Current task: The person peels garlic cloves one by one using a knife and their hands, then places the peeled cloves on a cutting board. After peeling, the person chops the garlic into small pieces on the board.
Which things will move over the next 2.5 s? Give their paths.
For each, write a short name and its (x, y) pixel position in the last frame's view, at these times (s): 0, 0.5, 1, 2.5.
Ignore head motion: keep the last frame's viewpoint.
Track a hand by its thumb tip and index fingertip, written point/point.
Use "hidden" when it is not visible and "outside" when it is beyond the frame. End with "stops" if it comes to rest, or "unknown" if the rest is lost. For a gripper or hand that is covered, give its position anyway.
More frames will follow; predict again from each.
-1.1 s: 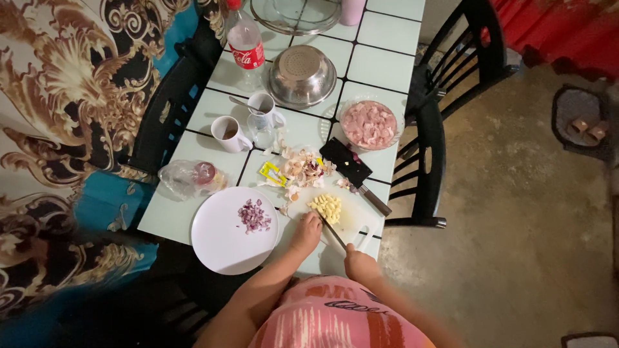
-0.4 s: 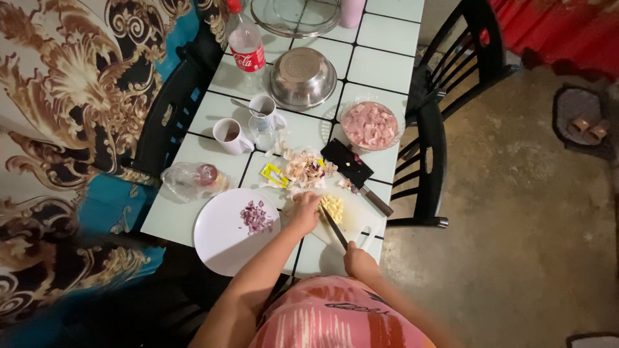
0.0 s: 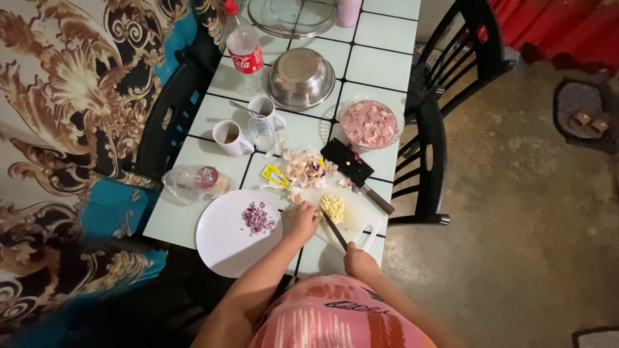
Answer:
right hand: (350, 258)/(351, 254) (347, 249)/(346, 244) (348, 253)/(346, 245) (353, 246)/(354, 245)

